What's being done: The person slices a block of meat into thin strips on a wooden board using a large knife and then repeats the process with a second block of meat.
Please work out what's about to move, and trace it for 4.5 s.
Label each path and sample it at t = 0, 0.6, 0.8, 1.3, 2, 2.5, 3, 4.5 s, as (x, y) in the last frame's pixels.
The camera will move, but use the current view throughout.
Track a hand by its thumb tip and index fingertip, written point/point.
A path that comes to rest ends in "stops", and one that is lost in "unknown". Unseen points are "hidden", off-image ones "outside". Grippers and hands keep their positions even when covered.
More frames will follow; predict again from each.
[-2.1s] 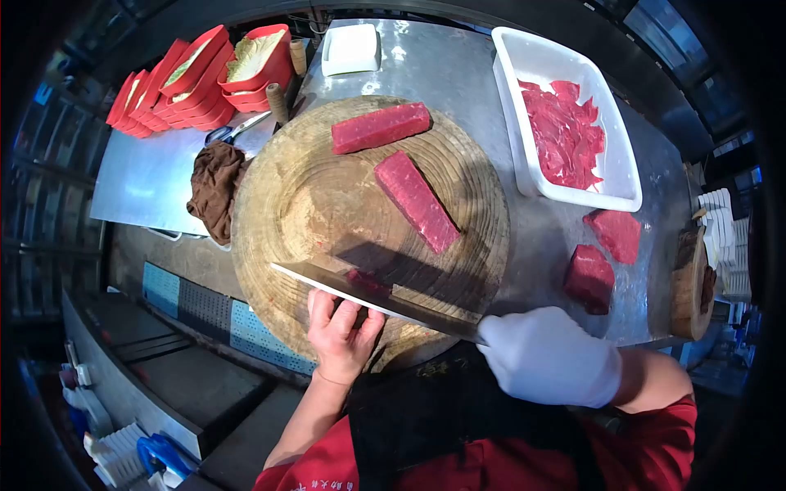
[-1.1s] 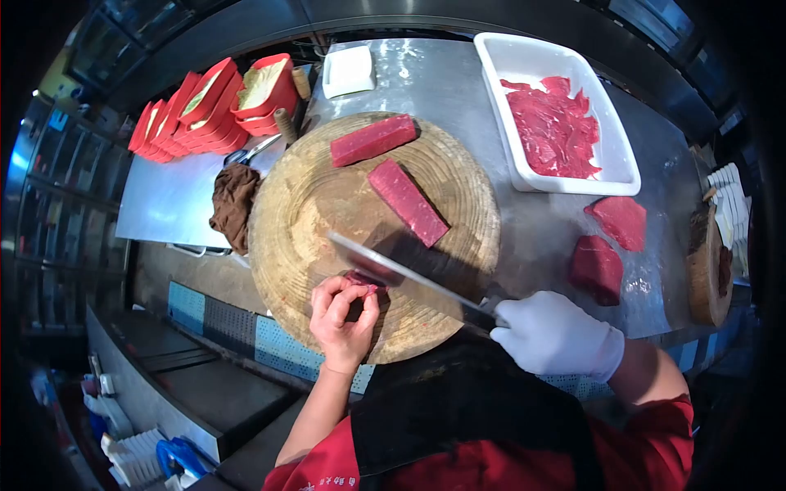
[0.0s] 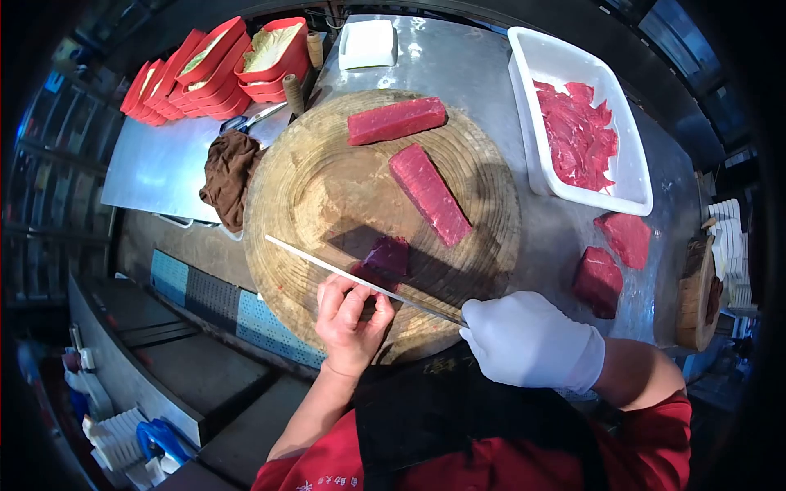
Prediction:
large steel cleaver: (375, 288) (370, 286) (421, 274) (450, 265) (439, 309) (385, 284) (379, 276) (385, 297)
small piece of red meat: (372, 281) (378, 270) (375, 282) (378, 280) (384, 279) (385, 271) (385, 271) (370, 306)
right hand: (466, 337)/(486, 332) (454, 342)/(459, 330) (478, 326)/(482, 321) (502, 312)/(504, 317) (515, 370)/(532, 368) (476, 345)/(489, 342) (457, 338)/(478, 336) (490, 356)/(491, 348)

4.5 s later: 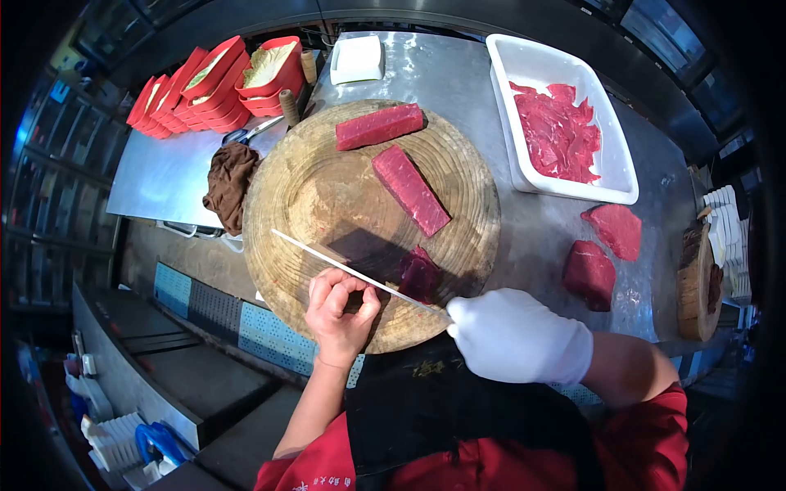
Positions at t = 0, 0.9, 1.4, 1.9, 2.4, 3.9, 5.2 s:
large steel cleaver: (366, 279) (348, 264) (436, 264) (406, 290) (369, 275) (342, 259) (517, 269)
small piece of red meat: (356, 293) (355, 292) (364, 275) (367, 277) (368, 277) (364, 281) (410, 274)
left hand: (367, 291)/(360, 286) (365, 290)/(360, 284) (363, 290)/(357, 284) (367, 288)/(360, 282) (368, 290)/(360, 285) (369, 298)/(369, 287) (358, 273)/(358, 259)
right hand: (469, 334)/(471, 328) (417, 321)/(432, 315) (482, 318)/(489, 326) (486, 351)/(502, 348) (448, 332)/(461, 328) (415, 322)/(424, 316) (552, 336)/(548, 342)

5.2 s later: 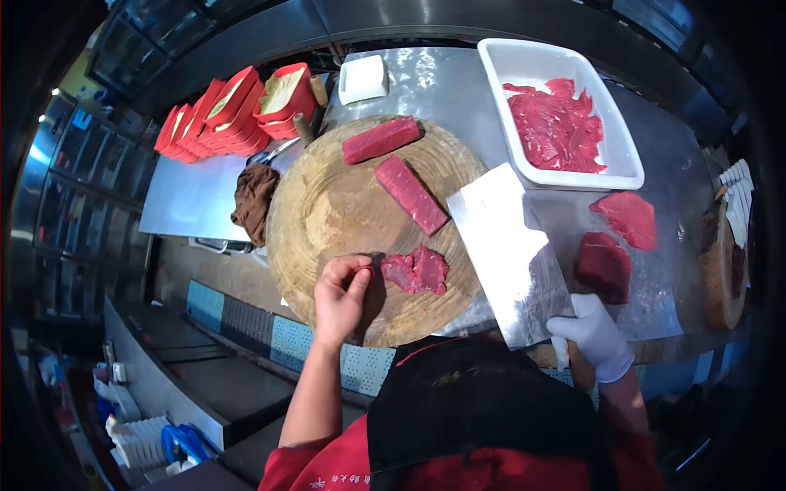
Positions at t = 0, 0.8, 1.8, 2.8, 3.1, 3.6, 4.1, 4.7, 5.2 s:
large steel cleaver: (513, 260) (586, 293) (536, 239) (469, 206) (469, 205) (466, 205) (452, 208) (394, 249) (395, 277)
long block of red meat: (410, 195) (413, 194) (387, 216) (358, 254) (362, 257) (373, 255) (377, 271) (363, 258) (360, 238)
left hand: (366, 272)/(366, 260) (435, 262)/(450, 238) (391, 231)/(385, 212) (332, 243)/(383, 225) (335, 246)/(390, 230) (373, 263)/(399, 238) (361, 291)/(379, 262) (360, 270)/(342, 254) (364, 273)/(350, 268)
right hand: (552, 325)/(549, 331) (581, 366)/(581, 369) (552, 314)/(550, 320) (504, 282)/(519, 287) (506, 281)/(520, 287) (505, 279)/(522, 286) (503, 278)/(520, 279) (475, 287)/(489, 281) (501, 289)/(500, 268)

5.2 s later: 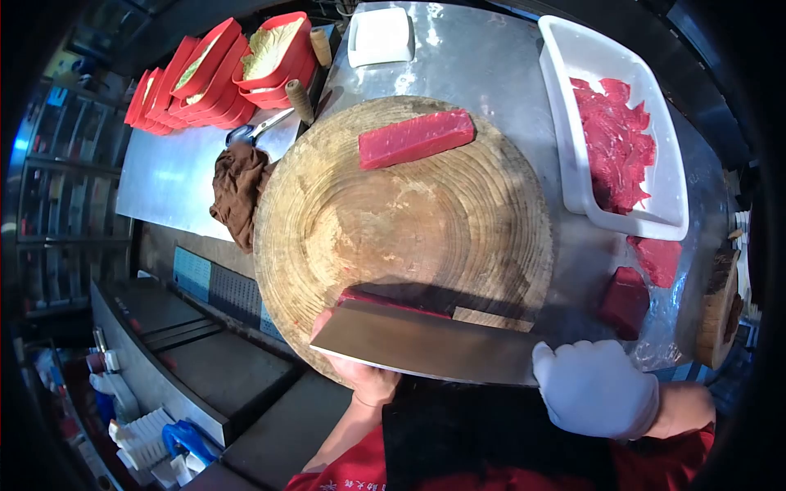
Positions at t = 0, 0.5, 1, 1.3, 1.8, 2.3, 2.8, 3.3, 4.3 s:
large steel cleaver: (430, 346) (434, 361) (427, 366) (408, 339) (426, 358) (389, 360) (342, 306) (426, 349) (419, 327)
long block of red meat: (391, 303) (392, 305) (393, 304) (380, 294) (400, 313) (395, 309) (385, 302) (398, 311) (408, 336)
left hand: (389, 334)/(369, 320) (382, 325)/(360, 314) (386, 333)/(368, 322) (372, 317)/(362, 310) (379, 342)/(372, 331) (384, 327)/(368, 316) (406, 324)/(374, 310) (388, 333)/(375, 325) (386, 322)/(373, 323)
right hand: (551, 382)/(554, 357) (558, 384)/(550, 343) (556, 384)/(545, 344) (524, 365)/(515, 338) (546, 403)/(542, 363) (514, 387)/(504, 346) (443, 354)/(452, 346) (539, 397)/(548, 386) (512, 370)/(522, 365)

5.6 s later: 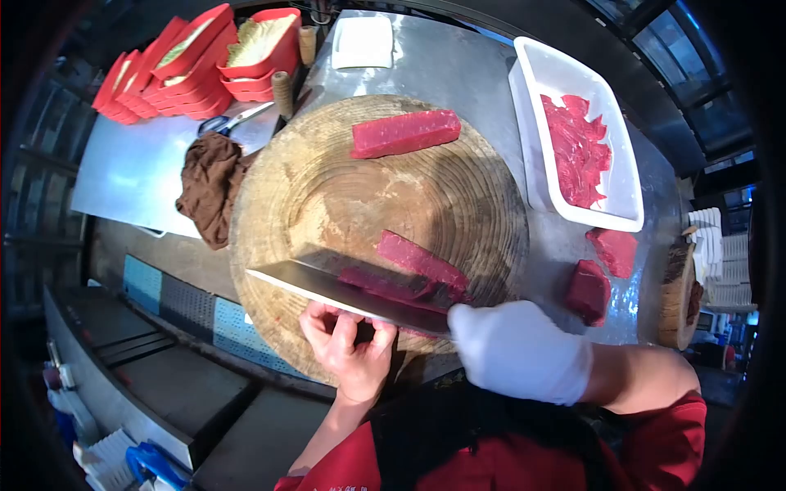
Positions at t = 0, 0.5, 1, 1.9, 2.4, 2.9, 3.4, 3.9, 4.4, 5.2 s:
large steel cleaver: (359, 302) (426, 346) (394, 340) (435, 325) (422, 344) (314, 301) (451, 277) (458, 339) (420, 336) (463, 278)
long block of red meat: (391, 323) (389, 305) (374, 301) (399, 320) (394, 308) (409, 308) (423, 308) stops
left hand: (380, 316)/(366, 311) (377, 322)/(358, 308) (375, 335)/(354, 322) (379, 318)/(372, 317) (380, 327)/(351, 315) (388, 330)/(379, 315) (398, 321)/(392, 317) (405, 323)/(397, 319) (398, 331)/(392, 317) (398, 317)/(394, 315)
right hand: (462, 346)/(474, 334) (532, 372)/(544, 368) (505, 363)/(514, 358) (531, 358)/(545, 352) (536, 366)/(545, 361) (415, 336)/(424, 328) (534, 326)/(547, 320) (563, 353)/(572, 348) (544, 340)/(552, 332) (551, 323)/(562, 317)

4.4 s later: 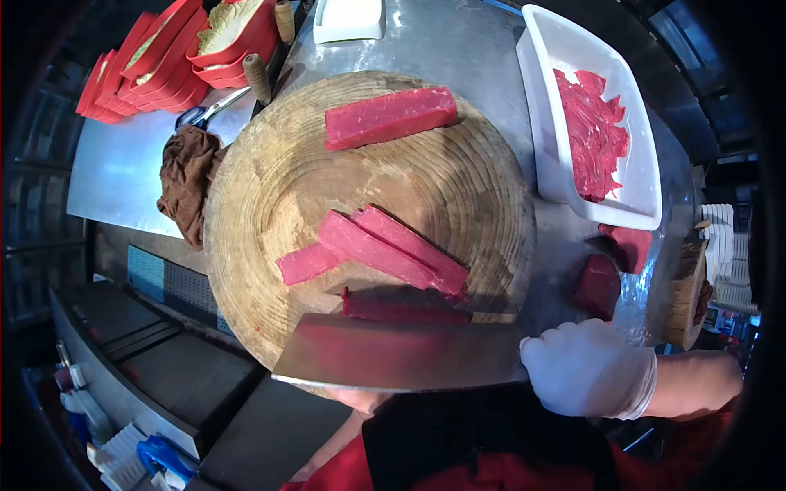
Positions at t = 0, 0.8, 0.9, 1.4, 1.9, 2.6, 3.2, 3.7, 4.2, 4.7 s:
large steel cleaver: (405, 355) (455, 294) (438, 337) (430, 355) (314, 325) (475, 270) (478, 261) (479, 279) (453, 288) (446, 286)
long block of red meat: (405, 312) (406, 319) (409, 328) (400, 312) (388, 298) (411, 310) (413, 339) (369, 325) (373, 321) (357, 320)
left hand: (386, 340)/(378, 327) (382, 332)/(376, 333) (388, 331)/(374, 334) (375, 342)/(361, 335) (395, 346)/(383, 349) (372, 335)/(369, 316) (373, 347)/(379, 342) (347, 335)/(318, 301) (348, 337)/(344, 312) (344, 343)/(329, 326)
right hand: (543, 366)/(552, 360) (553, 346)/(566, 340) (552, 359)/(563, 354) (559, 364)/(569, 361) (434, 348)/(446, 344) (568, 323)/(577, 312) (563, 331)/(577, 327) (564, 342)/(577, 341) (545, 366)/(560, 362) (536, 352)/(550, 348)

